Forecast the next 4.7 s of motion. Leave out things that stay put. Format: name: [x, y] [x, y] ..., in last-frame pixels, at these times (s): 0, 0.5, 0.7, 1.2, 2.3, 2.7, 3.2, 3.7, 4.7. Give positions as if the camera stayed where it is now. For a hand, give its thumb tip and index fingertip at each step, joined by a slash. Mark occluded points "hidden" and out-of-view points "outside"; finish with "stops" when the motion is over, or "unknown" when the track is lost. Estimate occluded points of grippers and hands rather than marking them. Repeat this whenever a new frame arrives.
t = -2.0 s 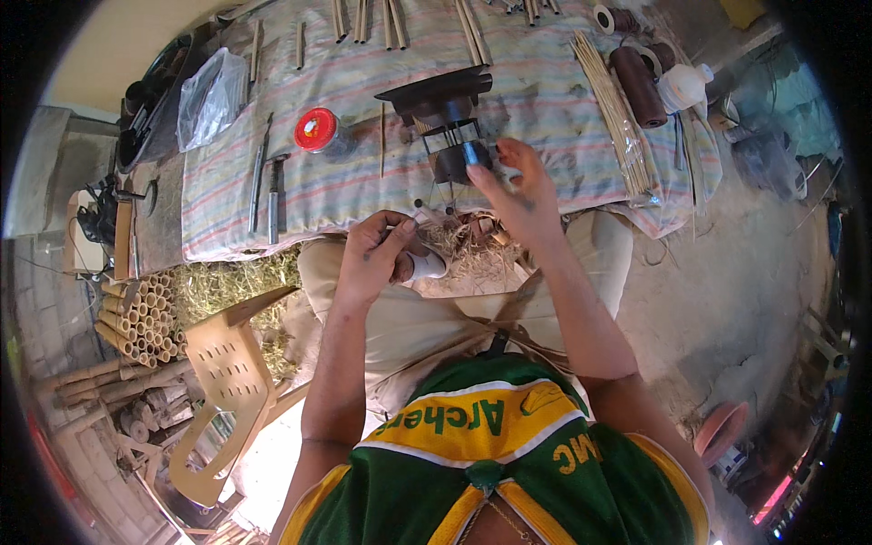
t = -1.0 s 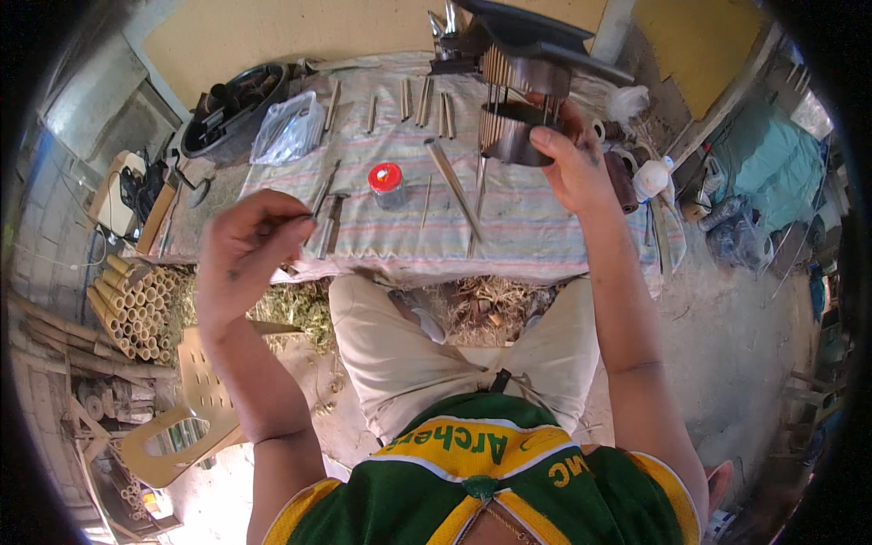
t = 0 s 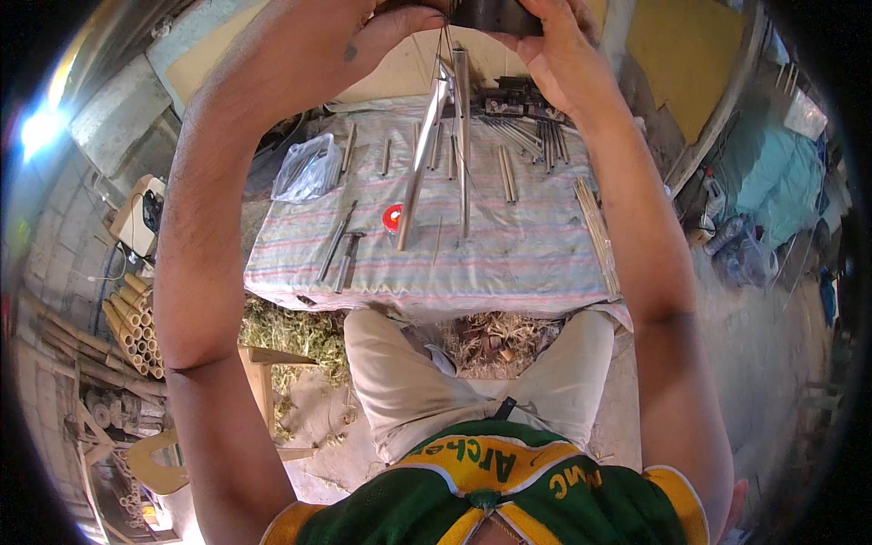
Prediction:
black wind chime with roof-shaped top: [493, 14] outside outside outside outside hidden outside [535, 157] [502, 253]
left hand: [441, 19]/[427, 9] outside outside outside outside outside [514, 19]/[503, 7] [527, 208]/[519, 195] [442, 192]/[442, 189]
right hand: outside outside outside outside outside outside [511, 69]/outside [517, 239]/[543, 186] [494, 295]/[506, 271]

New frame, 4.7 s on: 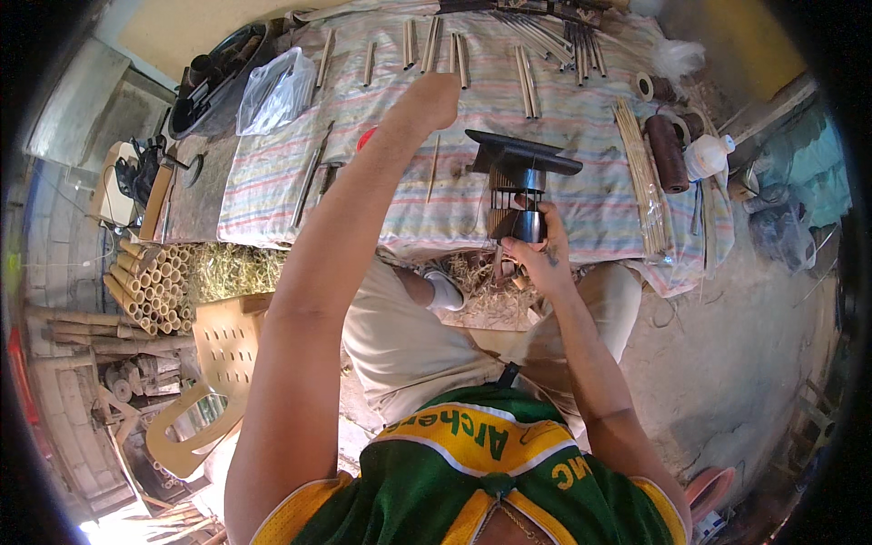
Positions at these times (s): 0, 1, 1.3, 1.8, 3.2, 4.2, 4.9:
thin bamboo skewer: [433, 168] hidden hidden [456, 231] [474, 231] [319, 131] [332, 136]
left hand: [440, 105]/[440, 100] [462, 271]/[464, 201] [467, 235]/[466, 216] [485, 231]/[475, 219] [492, 225]/[491, 216] [347, 135]/[343, 130] [346, 135]/[341, 132]
right hand: [505, 241]/[522, 210] [499, 227]/[521, 195] [500, 230]/[517, 198] [498, 229]/[522, 196] [498, 231]/[520, 196] [506, 223]/[525, 198] [504, 224]/[524, 193]

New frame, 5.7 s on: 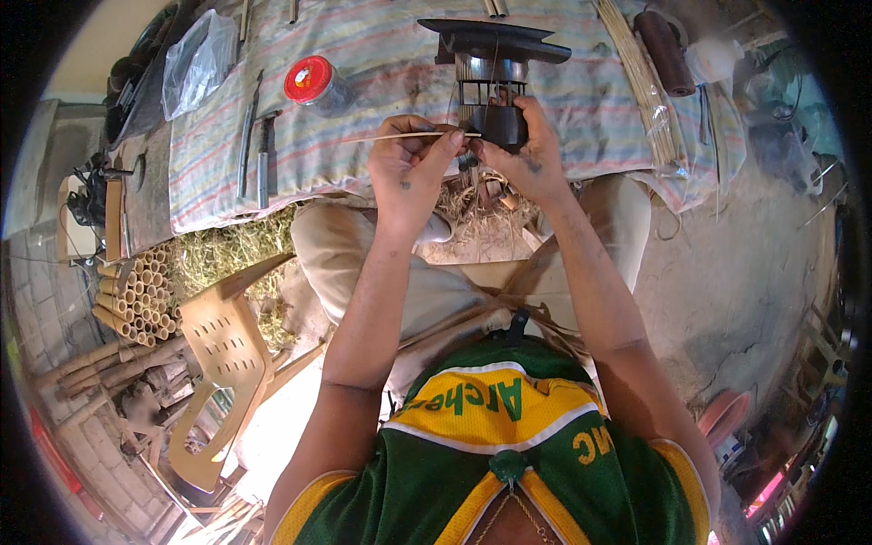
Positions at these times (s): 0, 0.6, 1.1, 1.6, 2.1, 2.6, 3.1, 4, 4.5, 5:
thin bamboo skewer: [406, 135] [424, 149] [440, 154] [424, 141] [409, 128] [417, 137] [444, 161] [361, 80] stops
left hand: [455, 136]/[432, 128] [462, 144]/[448, 138] [467, 143]/[458, 139] [484, 155]/[486, 148] [460, 128]/[444, 129] [462, 131]/[444, 133] [470, 145]/[462, 140] [451, 129]/[438, 124] [439, 109]/[449, 91] [243, 275]/[250, 274]
right hand: [481, 148]/[496, 109] [479, 152]/[501, 102] [471, 151]/[495, 104] [471, 147]/[497, 100] [472, 145]/[494, 110] [470, 146]/[498, 106] [473, 148]/[497, 107] [477, 141]/[495, 110] [476, 142]/[498, 100] [471, 137]/[499, 86]

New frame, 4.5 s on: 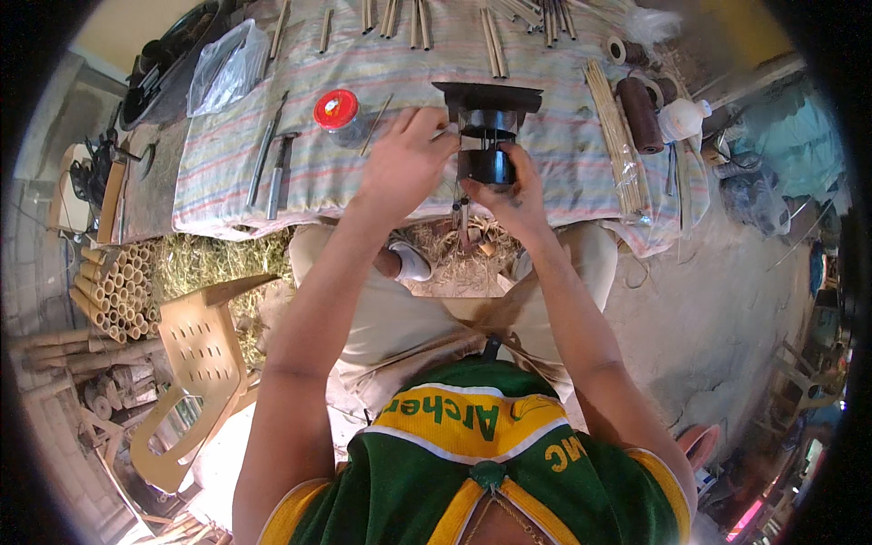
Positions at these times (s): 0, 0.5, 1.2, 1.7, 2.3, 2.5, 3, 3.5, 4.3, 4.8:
black wind chime with roof-shaped top: [488, 131] [481, 126] [471, 120] stops
silver metal chime tube: [364, 15] [364, 15] [364, 15] [364, 15] [369, 2] [365, 9] outside [559, 136] [504, 187] [499, 200]
left hand: [444, 154]/[454, 140] [249, 275]/[255, 275] [189, 332]/[195, 331] [295, 281]/[283, 257] [349, 275]/[352, 268] [349, 273]/[353, 267] [347, 272]/[351, 267] [406, 171]/[412, 171] [468, 179]/[463, 179] [494, 186]/[484, 188]
right hand: [468, 186]/[492, 152] [465, 181]/[495, 140] [463, 188]/[484, 139] [471, 15]/[476, 11] [377, 20]/[385, 17] [374, 27]/[382, 28] outside [548, 147]/[550, 139] [498, 208]/[498, 194] [497, 219]/[497, 208]

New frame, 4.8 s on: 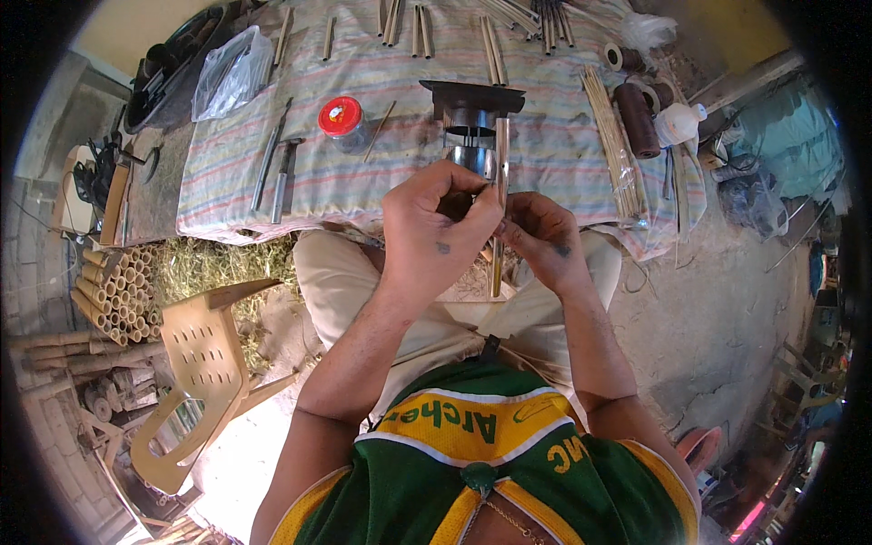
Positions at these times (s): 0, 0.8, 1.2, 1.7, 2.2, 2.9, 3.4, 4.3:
silver metal chime tube: [499, 204] [499, 209] [497, 211] [500, 210] [501, 210] [502, 213] [501, 212] [455, 220]
left hand: [493, 191]/[484, 193] [495, 189]/[488, 199] [492, 186]/[483, 193] [492, 187]/[485, 190] [502, 195]/[487, 195] [503, 197]/[488, 196] [498, 203]/[485, 178] [279, 238]/[274, 227]
right hand: [497, 223]/[496, 213] [496, 231]/[496, 215] [491, 238]/[495, 219] [493, 235]/[495, 221] [497, 234]/[497, 220] [499, 235]/[497, 217] [496, 234]/[504, 223] [469, 252]/[471, 243]

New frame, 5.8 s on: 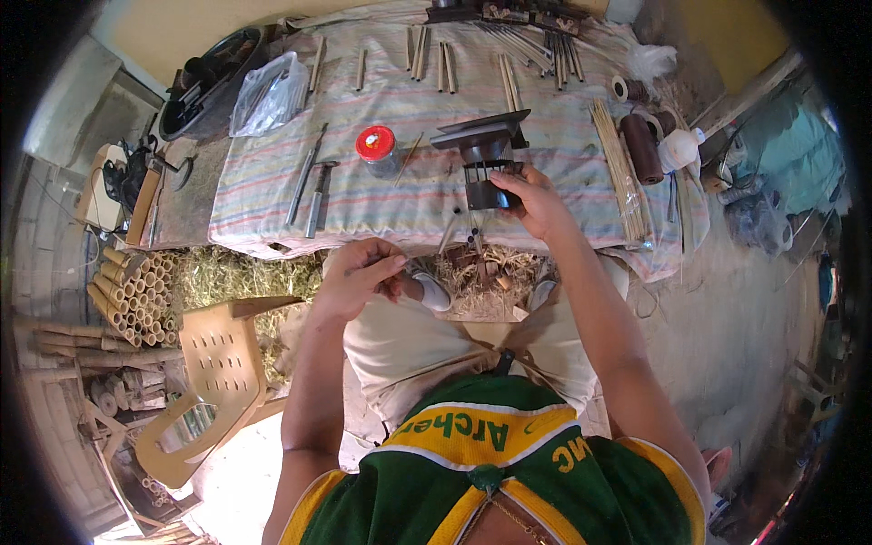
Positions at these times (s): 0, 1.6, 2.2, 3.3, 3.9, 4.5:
silver metal chime tube: [448, 233] outside outside outside outside outside

